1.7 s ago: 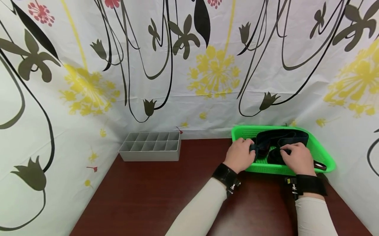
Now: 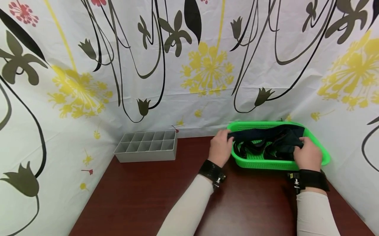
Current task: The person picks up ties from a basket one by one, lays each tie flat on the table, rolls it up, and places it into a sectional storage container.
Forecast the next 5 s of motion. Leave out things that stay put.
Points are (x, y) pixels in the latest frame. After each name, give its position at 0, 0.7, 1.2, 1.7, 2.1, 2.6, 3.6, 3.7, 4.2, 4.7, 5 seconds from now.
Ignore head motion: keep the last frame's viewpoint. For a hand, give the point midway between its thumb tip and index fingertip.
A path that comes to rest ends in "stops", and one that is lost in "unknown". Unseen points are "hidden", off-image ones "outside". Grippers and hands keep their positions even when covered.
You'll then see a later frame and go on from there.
dark blue necktie: (266, 134) (248, 145) (223, 145) (197, 172) (194, 190) (198, 190) (201, 186) (201, 186) (205, 189) (208, 187) (209, 188)
left hand: (235, 135) (183, 146) (140, 148) (111, 167) (116, 178) (117, 184) (121, 185) (121, 186) (120, 187) (123, 187) (123, 185)
right hand: (303, 142) (305, 137) (291, 132) (257, 151) (250, 175) (261, 182) (272, 181) (273, 182) (281, 180) (284, 180) (286, 177)

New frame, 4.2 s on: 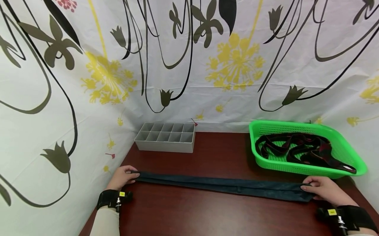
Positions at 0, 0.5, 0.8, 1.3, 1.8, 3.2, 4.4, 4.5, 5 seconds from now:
dark blue necktie: (224, 186) (228, 185) (228, 185) (228, 185) (230, 185) (230, 184) (232, 184) stops
left hand: (140, 174) (143, 174) (143, 173) (143, 173) (144, 172) (147, 169) (157, 175) (157, 175) (154, 177)
right hand: (306, 186) (310, 187) (312, 184) (282, 176) (180, 169) (164, 176) (165, 176) (164, 176) (163, 179)

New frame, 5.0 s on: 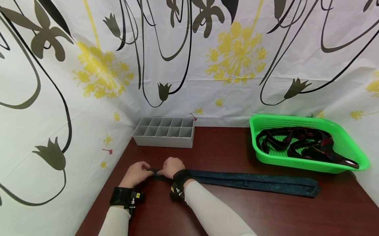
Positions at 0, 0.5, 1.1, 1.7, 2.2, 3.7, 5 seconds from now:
dark blue necktie: (234, 180) (233, 182) (234, 183) (234, 183) (233, 181) (231, 183) (222, 184)
left hand: (153, 173) (151, 171) (161, 173) (162, 175) (161, 172) (165, 174) (157, 167)
right hand: (162, 175) (164, 174) (171, 174) (169, 174) (169, 175) (172, 176) (172, 173)

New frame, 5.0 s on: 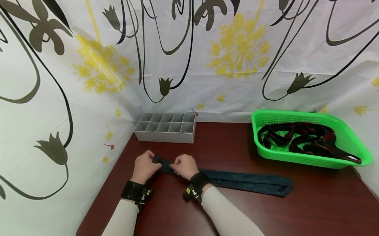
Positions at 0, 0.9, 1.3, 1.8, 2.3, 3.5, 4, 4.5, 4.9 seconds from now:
dark blue necktie: (223, 179) (225, 179) (225, 180) (226, 180) (228, 180) (231, 180) (234, 180) (238, 181) (239, 182)
left hand: (159, 163) (168, 170) (166, 170) (167, 171) (169, 171) (178, 171) (181, 172) (186, 174) (188, 175)
right hand: (173, 168) (174, 171) (175, 172) (176, 171) (172, 170) (183, 172) (186, 172) (190, 173) (192, 174)

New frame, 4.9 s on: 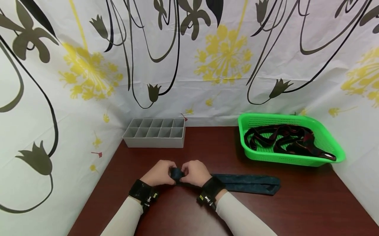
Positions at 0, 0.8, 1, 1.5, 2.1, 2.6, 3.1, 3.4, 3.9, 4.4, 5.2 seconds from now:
dark blue necktie: (227, 183) (228, 182) (227, 182) (229, 182) (231, 182) (189, 174) (193, 174) (195, 174) (195, 174) (195, 173) (199, 174)
left hand: (178, 179) (178, 180) (180, 179) (180, 178) (185, 179) (187, 180) (193, 178) (196, 179) (194, 179) (196, 179) (199, 179)
right hand: (182, 178) (182, 178) (186, 179) (187, 179) (190, 180) (191, 178) (199, 179) (200, 179) (198, 179) (200, 177) (204, 178)

